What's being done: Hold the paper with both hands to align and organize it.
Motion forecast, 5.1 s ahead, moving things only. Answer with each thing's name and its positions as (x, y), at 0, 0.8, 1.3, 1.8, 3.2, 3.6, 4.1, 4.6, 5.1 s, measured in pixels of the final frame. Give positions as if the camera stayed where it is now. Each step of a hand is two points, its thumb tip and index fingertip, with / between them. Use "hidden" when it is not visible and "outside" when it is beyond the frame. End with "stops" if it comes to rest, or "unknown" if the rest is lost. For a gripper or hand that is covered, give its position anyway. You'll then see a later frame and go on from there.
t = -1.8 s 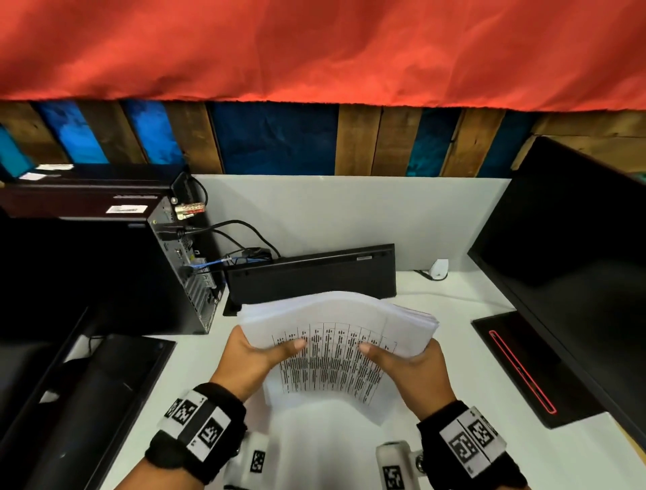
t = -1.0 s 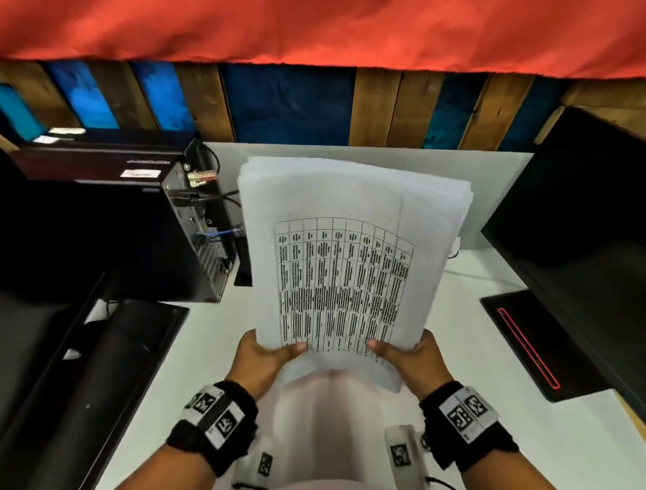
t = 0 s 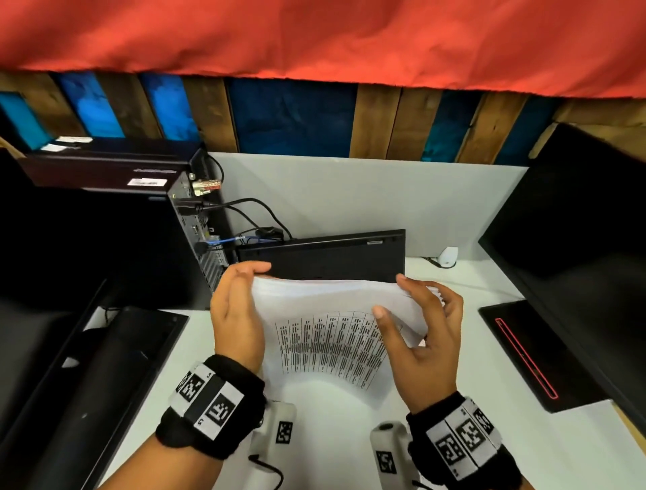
stack of printed white paper: (333, 335) (336, 332) (339, 331) (340, 340) (341, 320) (340, 319) (342, 325) (369, 330) (385, 326)
left hand: (246, 272)/(269, 267) (315, 327)/(295, 282) (314, 334)/(298, 285) (311, 338)/(303, 297) (294, 270)/(285, 262) (275, 258)/(283, 261) (301, 273)/(289, 256) (334, 274)/(305, 251) (323, 298)/(322, 270)
right hand: (379, 310)/(399, 280) (362, 352)/(371, 305) (367, 351)/(377, 318) (370, 349)/(374, 312) (387, 302)/(400, 268) (382, 306)/(418, 274) (370, 352)/(388, 300) (390, 329)/(398, 312) (416, 320)/(422, 300)

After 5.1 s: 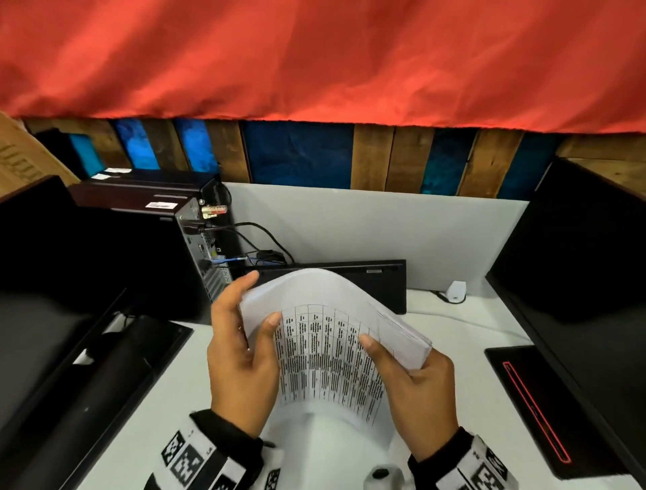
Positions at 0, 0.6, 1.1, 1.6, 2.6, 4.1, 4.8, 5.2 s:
stack of printed white paper: (327, 343) (343, 360) (344, 359) (349, 367) (338, 347) (338, 371) (338, 380) (340, 375)
left hand: (276, 312)/(259, 282) (311, 338)/(309, 302) (325, 365)/(301, 317) (327, 356)/(319, 323) (265, 379)/(259, 344) (285, 389)/(277, 360) (282, 381)/(279, 351) (272, 353)/(260, 350)
right hand: (364, 342)/(372, 323) (376, 339)/(393, 302) (368, 371)/(395, 320) (370, 378)/(381, 343) (404, 369)/(414, 348) (393, 396)/(405, 372) (396, 392)/(405, 366) (412, 377)/(419, 361)

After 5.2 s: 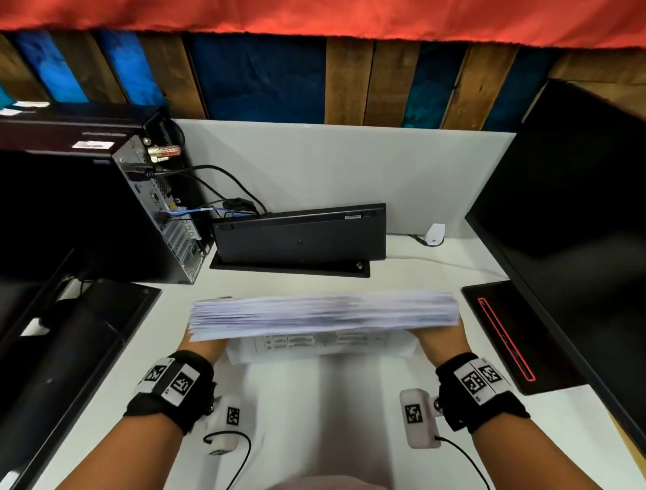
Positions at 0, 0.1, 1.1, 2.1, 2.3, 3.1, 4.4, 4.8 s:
stack of printed white paper: (323, 323) (328, 297) (323, 316) (277, 278) (317, 265) (315, 290) (317, 280) (314, 287)
left hand: (248, 308)/(235, 305) (251, 307)/(250, 299) (258, 315)/(249, 299) (271, 321)/(251, 314) (269, 303)/(264, 279) (269, 260)/(251, 220) (278, 270)/(247, 231) (278, 277)/(260, 242)
right hand: (396, 320)/(403, 303) (392, 306)/(404, 290) (389, 313)/(402, 303) (335, 290)/(333, 272) (350, 296)/(355, 273) (360, 259)/(376, 225) (374, 247)/(396, 223) (351, 272)/(365, 247)

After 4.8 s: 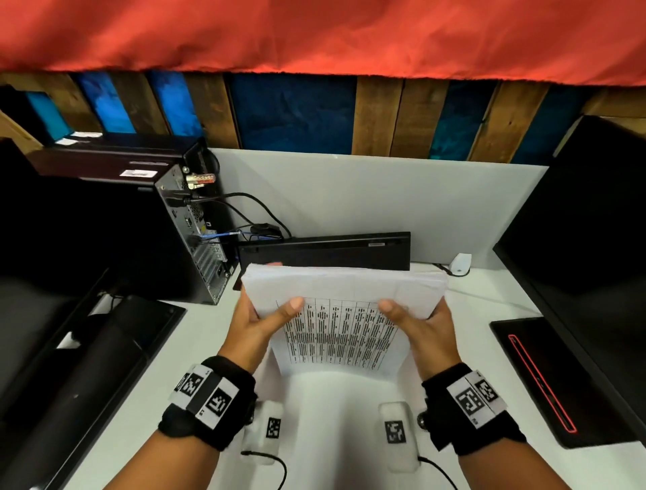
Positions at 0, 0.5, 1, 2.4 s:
stack of printed white paper: (341, 319) (344, 324) (346, 324) (411, 345)
left hand: (306, 308)/(288, 270) (318, 322)/(310, 287) (313, 319)/(305, 279) (380, 369)/(373, 349)
right hand: (379, 307)/(393, 279) (369, 321)/(381, 290) (376, 322)/(387, 293) (436, 377)/(446, 359)

